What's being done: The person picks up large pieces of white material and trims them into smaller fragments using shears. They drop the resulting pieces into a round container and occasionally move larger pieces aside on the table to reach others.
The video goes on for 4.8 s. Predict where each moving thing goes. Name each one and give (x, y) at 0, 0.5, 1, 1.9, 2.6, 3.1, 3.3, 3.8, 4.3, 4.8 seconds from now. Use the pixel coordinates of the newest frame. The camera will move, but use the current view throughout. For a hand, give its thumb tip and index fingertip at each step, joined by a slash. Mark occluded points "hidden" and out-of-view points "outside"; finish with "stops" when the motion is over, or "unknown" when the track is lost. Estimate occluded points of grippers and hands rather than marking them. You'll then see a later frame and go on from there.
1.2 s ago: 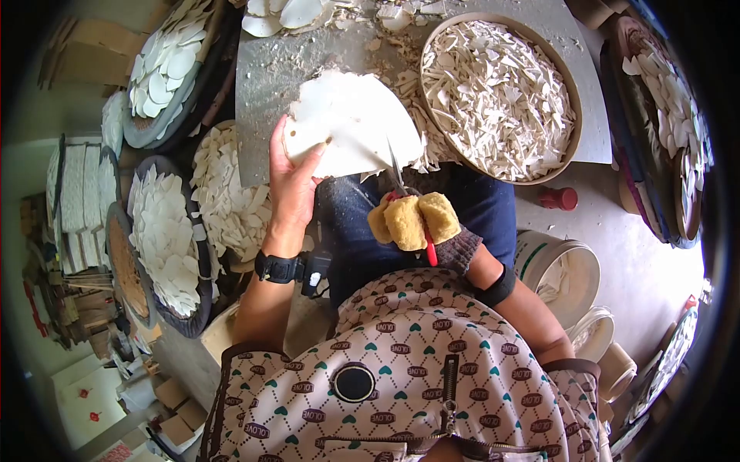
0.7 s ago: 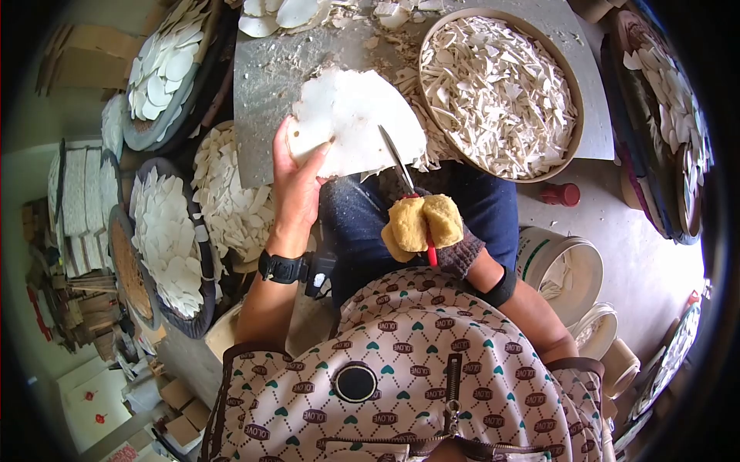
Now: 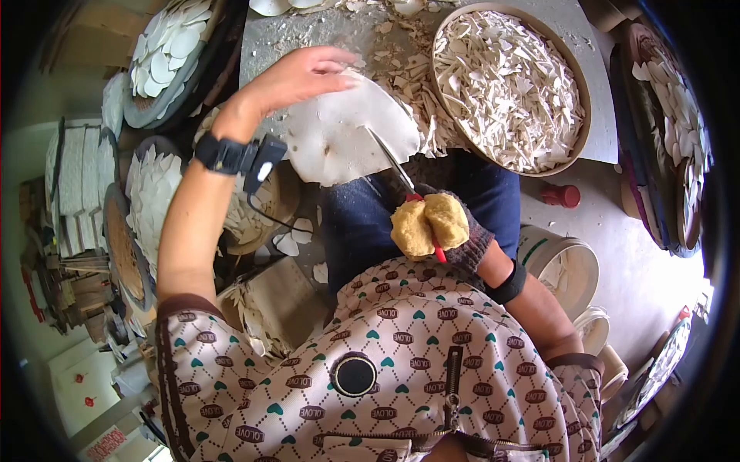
shears with yellow padded handles: (416, 203) (440, 206) (414, 191) (419, 184) (414, 174) (414, 168) (414, 169) (412, 173) (409, 160) (411, 158)
large white slice: (347, 129) (319, 70) (353, 80) (362, 102) (370, 93) (383, 101) (382, 102) (385, 106) (363, 96) (352, 98)
white offcut with brown spots: hidden hidden hidden hidden hidden hidden hidden hidden (401, 84) (404, 99)
left hand: (349, 85)/(354, 60) (277, 55)/(286, 51) (328, 110)/(320, 94) (344, 121)/(322, 96) (348, 107)/(336, 79) (361, 112)/(355, 81) (359, 113)/(353, 82) (361, 115)/(356, 82) (348, 105)/(341, 75) (351, 105)/(345, 73)
right hand: (431, 207)/(415, 206) (457, 213)/(439, 207) (426, 198)/(413, 192) (431, 191)/(413, 187) (414, 203)/(400, 192) (410, 197)/(397, 187) (408, 199)/(397, 192) (405, 200)/(396, 187) (403, 201)/(394, 169) (403, 176)/(397, 160)

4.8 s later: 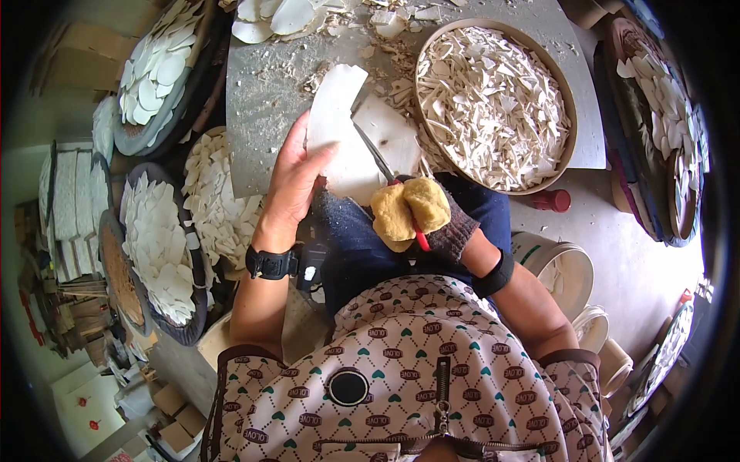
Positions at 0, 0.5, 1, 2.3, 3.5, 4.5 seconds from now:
shears with yellow padded handles: (399, 188) (414, 196) (433, 191) (398, 220) (406, 216) (413, 210)
large white slice: (338, 136) (312, 161) (369, 178) (317, 150) (344, 155) (311, 206)
left hand: (337, 145)/(329, 109) (289, 186)/(293, 174) (358, 214)/(337, 169) (337, 159)/(336, 150) (336, 176)/(336, 159) (278, 201)/(275, 176)
right hand: (392, 207)/(386, 191) (416, 221)/(406, 209) (414, 225)/(402, 208) (392, 256)/(384, 234) (400, 235)/(395, 227) (415, 226)/(393, 227)

